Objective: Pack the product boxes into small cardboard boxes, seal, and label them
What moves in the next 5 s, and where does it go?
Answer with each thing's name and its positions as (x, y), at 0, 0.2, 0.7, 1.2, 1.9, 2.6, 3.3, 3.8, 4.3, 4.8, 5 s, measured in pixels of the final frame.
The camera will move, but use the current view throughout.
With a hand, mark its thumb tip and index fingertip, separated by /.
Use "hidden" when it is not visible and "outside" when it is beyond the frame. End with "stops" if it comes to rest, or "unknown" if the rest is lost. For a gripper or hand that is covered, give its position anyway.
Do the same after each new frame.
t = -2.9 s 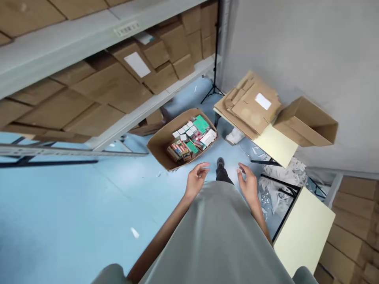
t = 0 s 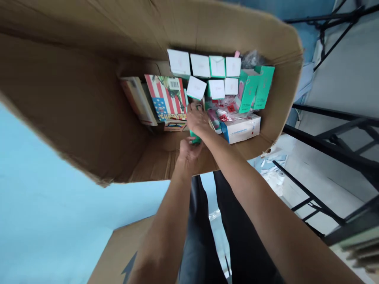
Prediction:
green product box with pink bottle picture: (195, 136) (194, 156) hidden hidden outside outside outside outside outside outside outside
right hand: (186, 117)/(183, 105) (183, 129)/(174, 114) unknown

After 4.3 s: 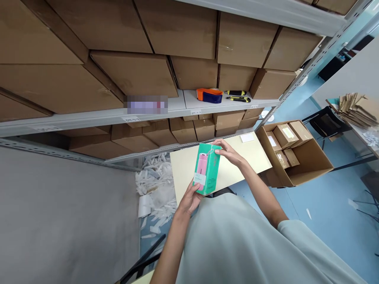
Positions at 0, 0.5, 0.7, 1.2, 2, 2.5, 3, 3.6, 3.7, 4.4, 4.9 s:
green product box with pink bottle picture: (207, 168) (212, 166) (211, 170) (214, 173) (207, 176) (205, 175) (210, 168) (217, 169) (218, 169) (214, 152) (203, 178)
left hand: (201, 183)/(203, 174) (211, 182)/(204, 170) (212, 183)/(204, 172) (208, 184)/(209, 174) (204, 186)/(199, 177) (198, 186)/(200, 179) (205, 182)/(202, 178) (214, 160)/(218, 163) unknown
right hand: (214, 151)/(214, 145) (214, 154)/(216, 146) (214, 155)/(216, 148) (211, 160)/(213, 154) (208, 162)/(210, 157) (211, 161)/(210, 155) (210, 159)/(215, 151) (215, 183)/(214, 177) (214, 190)/(211, 189) (225, 137)/(226, 140) (211, 172)/(211, 177)

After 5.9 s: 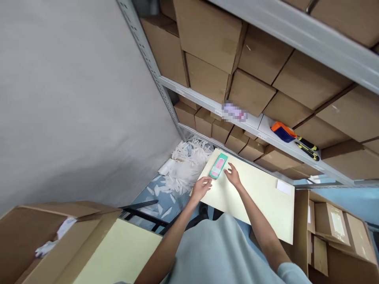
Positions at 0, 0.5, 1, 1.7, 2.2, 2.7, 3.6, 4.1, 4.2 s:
small cardboard box with white label: hidden outside outside outside outside outside outside (252, 212) (254, 209)
left hand: (213, 181)/(210, 180) (186, 219)/(187, 212) outside outside outside unknown
right hand: (223, 168)/(226, 162) (212, 213)/(214, 191) outside outside outside outside outside/(252, 271) (277, 230)/(278, 225) (279, 226)/(279, 222)

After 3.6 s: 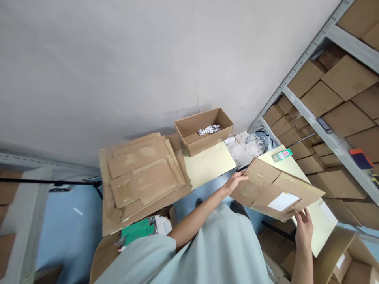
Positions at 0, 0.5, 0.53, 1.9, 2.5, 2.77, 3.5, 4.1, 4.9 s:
small cardboard box with white label: (275, 192) (317, 183) (318, 184) (326, 183) (326, 180) (322, 179) (308, 180) (315, 168) (333, 153)
left hand: (250, 178)/(251, 178) (292, 166)/(290, 163) (294, 166)/(292, 163) (310, 182)/(305, 180) (309, 172)/(305, 169) (304, 171)/(301, 169) (294, 172)/(292, 169) (294, 165)/(292, 163) (350, 154)/(352, 153)
right hand: (296, 210)/(300, 206) (323, 207)/(322, 208) (325, 207)/(324, 209) (322, 194)/(316, 193) (322, 189)/(322, 191) (321, 191)/(319, 191) (305, 193)/(305, 193) (314, 189)/(309, 191) (359, 161)/(362, 160)

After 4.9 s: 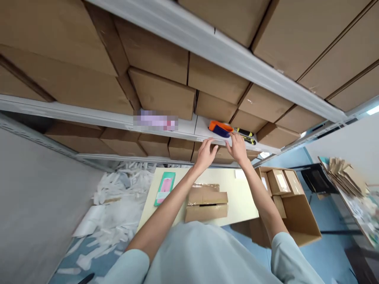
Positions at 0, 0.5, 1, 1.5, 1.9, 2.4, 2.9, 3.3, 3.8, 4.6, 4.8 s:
small cardboard box with white label: (207, 204) (207, 204) (207, 204) (207, 204) (207, 204) (207, 204) (207, 204) (207, 204) (207, 204) (213, 198) (216, 200)
orange and blue tape dispenser: (221, 129) (217, 128) (216, 182) (209, 197) (209, 207) (210, 217) (223, 211) (218, 204) (216, 203) (221, 204) (233, 206)
left hand: (216, 146)/(216, 141) (217, 155)/(217, 150) (211, 194)/(210, 193) (190, 209)/(189, 195) (196, 205)/(197, 201) (198, 214)/(199, 216) (179, 212)/(178, 214) (181, 209)/(179, 210) (184, 205)/(184, 206) (197, 204)/(194, 206) (195, 206)/(191, 206)
right hand: (227, 142)/(228, 135) (222, 136)/(222, 130) (215, 193)/(213, 186) (206, 214)/(204, 205) (214, 215)/(215, 214) (213, 230)/(216, 223) (223, 217)/(232, 217) (217, 208)/(227, 208) (215, 206)/(225, 207) (216, 211)/(228, 208) (229, 212)/(239, 211)

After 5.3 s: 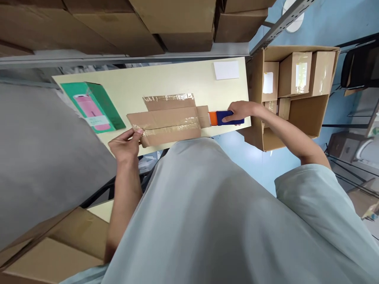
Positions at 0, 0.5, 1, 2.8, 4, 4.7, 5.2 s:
small cardboard box with white label: (168, 122) (167, 123) (137, 136) (159, 124) (141, 121) (159, 132) (158, 116)
orange and blue tape dispenser: (226, 118) (205, 119) (163, 51) hidden hidden hidden hidden
left hand: (142, 131)/(141, 130) (142, 122)/(143, 129) (134, 87)/(132, 54) (149, 125)/(148, 124) (116, 110)/(102, 98) (156, 136)/(154, 129) (171, 138)/(166, 128)
right hand: (220, 120)/(232, 118) (208, 123)/(213, 121) (166, 70)/(179, 63) (191, 117)/(195, 109) (192, 101)/(191, 106) (195, 126)/(193, 122) (181, 117)/(167, 105)

